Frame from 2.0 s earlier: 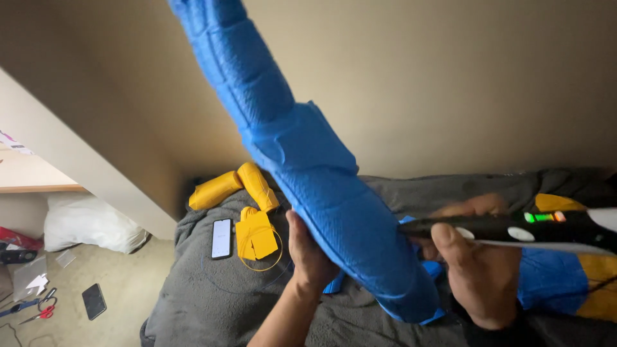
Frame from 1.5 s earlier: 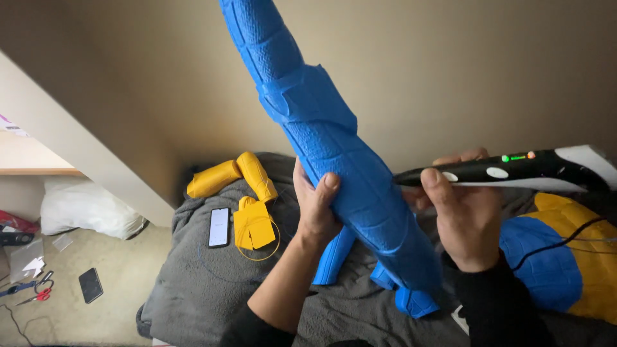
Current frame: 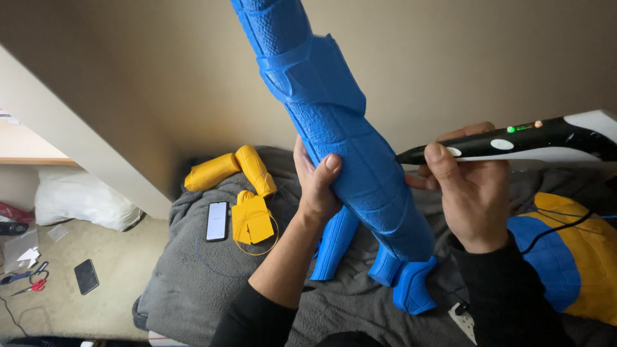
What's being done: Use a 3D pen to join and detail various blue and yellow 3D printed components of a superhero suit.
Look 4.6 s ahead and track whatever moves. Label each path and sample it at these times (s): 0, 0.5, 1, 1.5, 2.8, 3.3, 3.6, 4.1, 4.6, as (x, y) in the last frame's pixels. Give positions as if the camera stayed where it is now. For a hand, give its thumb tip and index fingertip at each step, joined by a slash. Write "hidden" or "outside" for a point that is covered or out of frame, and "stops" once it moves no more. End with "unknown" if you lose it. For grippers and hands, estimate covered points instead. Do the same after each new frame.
blue 3D printed arm with hand: (339, 140) (340, 141) (342, 139) (344, 139) (347, 137) (347, 137) (348, 139) (350, 145) (322, 141)
black and white 3D pen: (516, 143) (517, 148) (522, 155) (518, 159) (513, 167) (506, 169) (521, 163) (528, 159) (500, 168)
left hand: (334, 160)/(326, 115) (334, 159)/(324, 114) (335, 156)/(326, 113) (338, 154)/(329, 112) (343, 146)/(327, 110) (345, 144)/(327, 111) (344, 150)/(329, 113) (341, 162)/(332, 117) (300, 159)/(323, 106)
right hand: (433, 147)/(441, 150) (432, 156)/(445, 156) (436, 161)/(447, 164) (433, 165)/(450, 166) (426, 167)/(445, 162) (420, 169)/(442, 161) (436, 163)/(453, 165) (445, 156)/(458, 156) (462, 163)/(437, 151)

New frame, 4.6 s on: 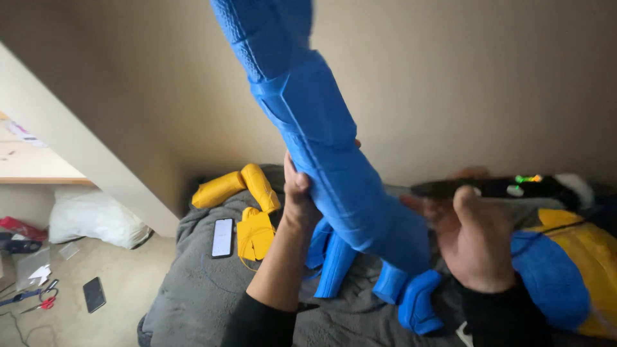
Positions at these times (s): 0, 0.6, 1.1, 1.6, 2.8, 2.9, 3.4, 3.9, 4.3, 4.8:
blue 3D printed arm with hand: (328, 159) (312, 176) (331, 175) (339, 174) (349, 158) (350, 155) (350, 154) (348, 155) (349, 155) (351, 150)
black and white 3D pen: (506, 189) (462, 216) (486, 214) (467, 170) (469, 162) (468, 161) (465, 161) (464, 156) stops
left hand: (306, 177)/(328, 124) (277, 139)/(318, 106) (316, 173)/(337, 157) (337, 197)/(334, 154) (349, 177)/(340, 137) (351, 173)/(340, 136) (350, 171)/(339, 134) (348, 171)/(339, 136) (350, 171)/(341, 135) (354, 165)/(338, 128)
right hand: (467, 184)/(442, 170) (423, 221)/(415, 210) (434, 209)/(430, 200) (405, 171)/(403, 165) (407, 158)/(409, 156) (406, 158)/(410, 154) (403, 159)/(408, 154) (404, 154)/(405, 151) (407, 149)/(408, 151) (405, 148)/(409, 147)

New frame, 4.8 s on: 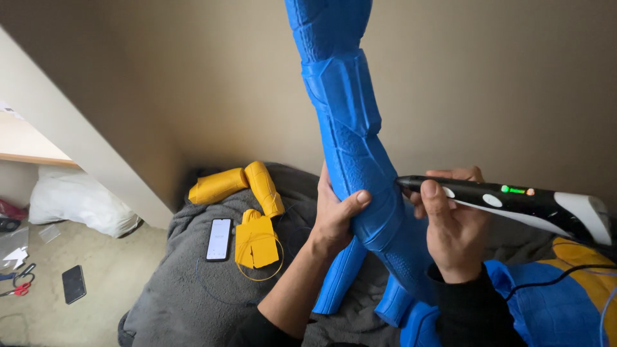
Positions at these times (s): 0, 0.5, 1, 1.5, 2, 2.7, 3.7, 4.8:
blue 3D printed arm with hand: (364, 173) (372, 164) (373, 164) (375, 165) (377, 173) (371, 188) (382, 166) (386, 165)
black and white 3D pen: (501, 199) (515, 198) (513, 202) (523, 195) (515, 190) (486, 224) (470, 168) (477, 183)
left hand: (367, 195)/(351, 145) (381, 187)/(357, 137) (388, 187)/(356, 139) (389, 189)/(357, 140) (384, 195)/(364, 147) (345, 180)/(363, 161) (393, 156)/(371, 133) (382, 153)/(375, 141)
right hand: (429, 182)/(433, 179) (440, 180)/(444, 176) (439, 183)/(442, 178) (455, 177)/(451, 172) (467, 176)/(454, 176) (444, 222)/(425, 207) (438, 162)/(426, 157) (432, 168)/(431, 166)

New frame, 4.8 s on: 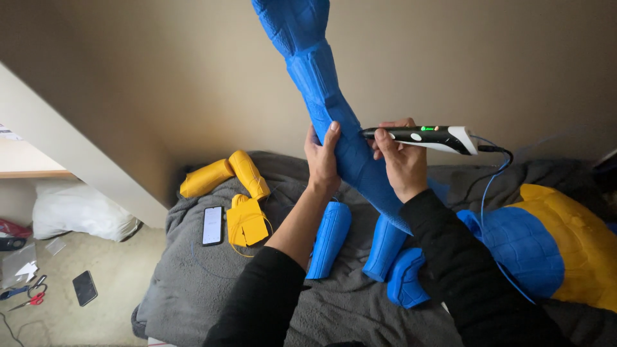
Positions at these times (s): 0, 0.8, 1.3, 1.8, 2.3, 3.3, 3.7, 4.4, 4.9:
black and white 3D pen: (420, 137) (416, 141) (415, 143) (414, 144) (415, 146) (410, 147) (410, 148) (418, 144) (428, 140)
left hand: (335, 124)/(331, 115) (336, 123)/(328, 115) (337, 122)/(324, 116) (340, 123)/(321, 118) (343, 123)/(319, 118) (341, 122)/(320, 119) (339, 122)/(319, 120) (341, 123)/(321, 120) (358, 139)/(325, 119)
right hand: (379, 130)/(381, 129) (374, 136)/(378, 132) (372, 138)/(378, 135) (371, 138)/(378, 136) (369, 141)/(376, 139) (365, 143)/(372, 140) (363, 144)/(372, 140) (375, 136)/(382, 133) (386, 131)/(391, 127)

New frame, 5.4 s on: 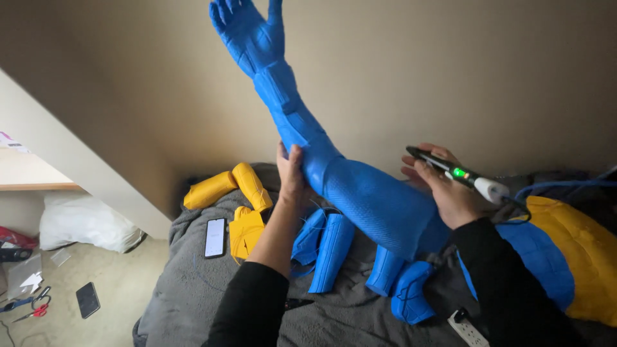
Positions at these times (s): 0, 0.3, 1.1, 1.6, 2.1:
blue 3D printed arm with hand: (314, 152) (297, 155) (279, 141) (280, 157) (277, 193)
black and white 3D pen: (456, 173) (446, 193) (454, 208) (423, 228) (417, 229)
left hand: (297, 146)/(293, 130) (273, 153)/(296, 131) (259, 141)/(280, 122) (245, 157)/(271, 138) (257, 189)/(249, 174)
right hand: (421, 165)/(422, 149) (423, 184)/(409, 175) (429, 191)/(423, 179) (386, 173)/(368, 159) (391, 220)/(373, 214)

